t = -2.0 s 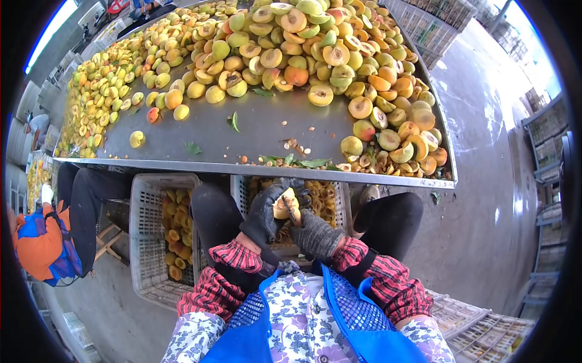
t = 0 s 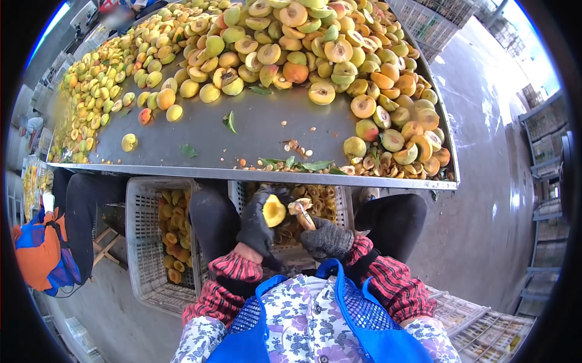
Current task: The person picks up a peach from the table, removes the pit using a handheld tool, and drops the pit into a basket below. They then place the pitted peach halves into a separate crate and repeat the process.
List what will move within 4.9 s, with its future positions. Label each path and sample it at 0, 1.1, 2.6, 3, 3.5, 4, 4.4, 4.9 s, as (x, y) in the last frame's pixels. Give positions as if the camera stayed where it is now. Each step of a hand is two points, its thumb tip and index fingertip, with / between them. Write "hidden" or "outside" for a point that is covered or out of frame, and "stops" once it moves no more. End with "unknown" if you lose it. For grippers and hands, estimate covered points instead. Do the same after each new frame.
wooden-handled pitting tool: (304, 217) (303, 223) (321, 207) (312, 210) (305, 228) (294, 228) stops
yellow peach half: (322, 93) (337, 95) (302, 208) (301, 213) (294, 223) stops
left hand: (258, 192)/(271, 191) (341, 97)/(331, 88) (290, 183)/(313, 180) (288, 191)/(309, 188) (298, 212)/(305, 202) (283, 204)/(285, 201) (285, 204)/(286, 201) (289, 208)/(291, 204)
right hand: (300, 241)/(298, 236) (307, 235)/(309, 229) (320, 230)/(327, 216) (312, 232)/(322, 217) (307, 248)/(312, 235) (296, 247)/(303, 234) (290, 248)/(297, 235) (293, 250)/(295, 244)

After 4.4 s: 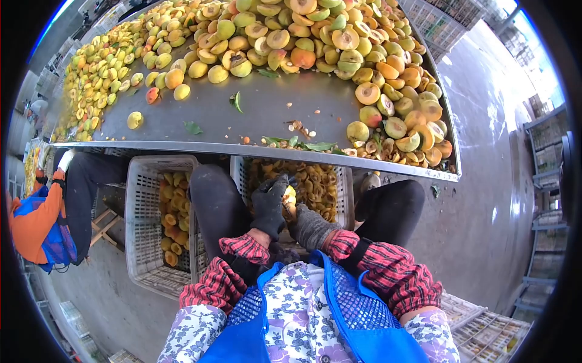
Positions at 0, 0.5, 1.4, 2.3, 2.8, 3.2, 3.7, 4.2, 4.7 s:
wooden-handled pitting tool: (290, 210) (292, 212) (294, 213) (290, 207) (288, 206) (293, 197) hidden hidden hidden
yellow peach half: (288, 197) (291, 200) (295, 201) (291, 195) (289, 193) (275, 191) (174, 188) hidden hidden
left hand: (286, 181)/(288, 179) (290, 186)/(293, 182) (296, 191)/(298, 188) (290, 184)/(291, 177) (280, 175)/(287, 176) (265, 177)/(278, 175) (161, 170)/(174, 161) (340, 91)/(338, 77) (375, 94)/(359, 83)
right hand: (289, 227)/(297, 215) (292, 230)/(294, 224) (294, 229)/(298, 230) (286, 228)/(288, 230) (285, 227)/(288, 230) (288, 215)/(294, 208) (319, 237)/(313, 228) (309, 216)/(313, 215) (305, 224)/(305, 218)

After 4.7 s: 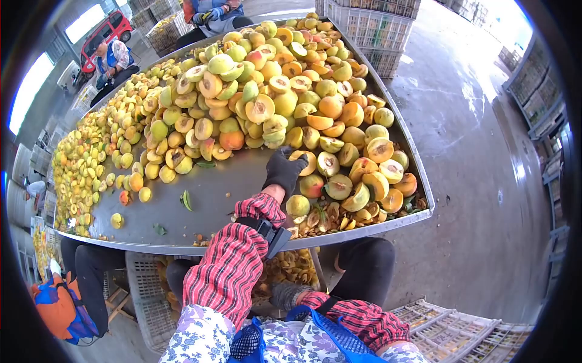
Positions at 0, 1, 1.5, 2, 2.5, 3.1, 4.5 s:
wooden-handled pitting tool: hidden (255, 283) (247, 282) (247, 284) (250, 284) (240, 287) hidden
orange-yellow peach half: (303, 162) (221, 269) (230, 281) (236, 281) (238, 281) (240, 274) hidden
orange-yellow peach half: (259, 109) (259, 109) (259, 109) (259, 109) (259, 109) (259, 109) (268, 101)
left hand: (306, 158)/(290, 149) (202, 252)/(222, 243) (230, 279)/(225, 260) (223, 271)/(231, 262) (240, 279)/(236, 266) (234, 271)/(236, 262) (275, 107)/(259, 92)
right hand: (270, 299)/(272, 292) (251, 300)/(263, 290) (246, 300)/(255, 290) (241, 303)/(251, 290) (252, 305)/(256, 294) (240, 302)/(245, 303) (278, 292)/(284, 282)

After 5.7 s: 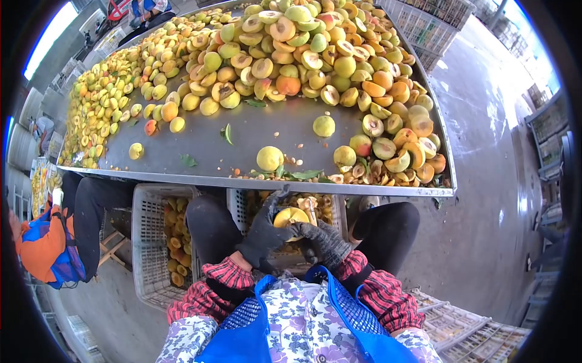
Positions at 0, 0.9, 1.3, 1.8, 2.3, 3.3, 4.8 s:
wooden-handled pitting tool: (310, 213) (303, 216) (297, 217) (289, 225) (285, 231) (285, 240) (300, 228)
orange-yellow peach half: (291, 221) (282, 230) (266, 219) (273, 222) (276, 227) (280, 233) (254, 222)
left hand: (298, 221)/(294, 202) (279, 224)/(286, 214) (253, 199)/(273, 196) (262, 204)/(281, 201) (274, 217)/(281, 213) (282, 224)/(284, 215) (257, 211)/(258, 206)
right hand: (302, 227)/(299, 230) (292, 233)/(299, 229) (290, 236)/(296, 229) (290, 242)/(300, 232) (287, 250)/(295, 239) (284, 264)/(282, 256) (297, 247)/(300, 247)

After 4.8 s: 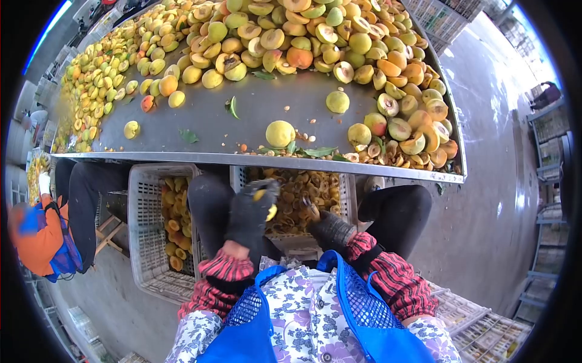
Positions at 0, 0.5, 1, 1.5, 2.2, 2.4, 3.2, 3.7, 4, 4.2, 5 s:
wooden-handled pitting tool: (311, 210) (315, 208) (329, 195) (314, 199) (302, 207) (299, 208) (301, 224) (308, 236) (306, 238) (306, 238) (316, 219)
yellow-green peach half: (280, 133) (280, 133) (281, 142) (298, 188) (297, 195) (296, 195) (303, 210) (310, 222) (306, 216) (288, 203) (215, 200)
peach pit with flesh: hidden hidden hidden hidden hidden hidden hidden hidden hidden (295, 227) (307, 205)
left hand: (269, 191)/(269, 186) (271, 128)/(254, 122) (261, 121)/(288, 115) (286, 169)/(307, 162) (298, 187)/(302, 174) (291, 188)/(294, 179) (301, 199)/(311, 198) (309, 214)/(318, 212) (306, 209)/(314, 200) (297, 207)/(290, 187) (209, 186)/(211, 174)
right hand: (308, 230)/(311, 230) (312, 225)/(317, 229) (322, 217)/(325, 213) (309, 221)/(322, 212) (300, 227)/(311, 217) (300, 228)/(309, 220) (297, 245)/(297, 241) (312, 264)/(302, 256) (303, 267)/(295, 256) (304, 261)/(302, 249) (315, 241)/(311, 237)

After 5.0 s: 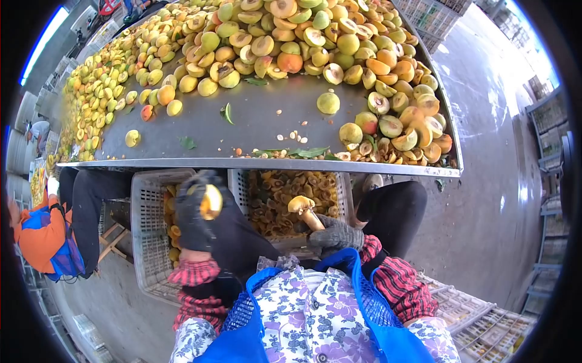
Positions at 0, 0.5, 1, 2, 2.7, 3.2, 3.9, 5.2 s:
wooden-handled pitting tool: (309, 217) (305, 213) (308, 205) (327, 198) (317, 196) (313, 197) (303, 216) (285, 211)
small green peach half: (328, 103) (328, 103) (328, 103) (330, 106) (298, 186) (298, 190) (295, 207) (283, 205)
peach pit with flesh: (300, 204) (298, 202) (274, 204) hidden hidden hidden hidden hidden
left hand: (203, 187)/(206, 176) (269, 198)/(266, 180) (282, 207)/(283, 190) (330, 90)/(343, 92) (286, 160)/(310, 161) (295, 181)/(294, 166) (299, 193)/(308, 187) (282, 197)/(281, 188)
right hand: (309, 239)/(305, 235) (304, 233)/(303, 229) (306, 222)/(311, 225) (323, 215)/(320, 211) (316, 217)/(329, 208) (313, 216)/(321, 205) (306, 237)/(314, 224) (288, 230)/(294, 220)

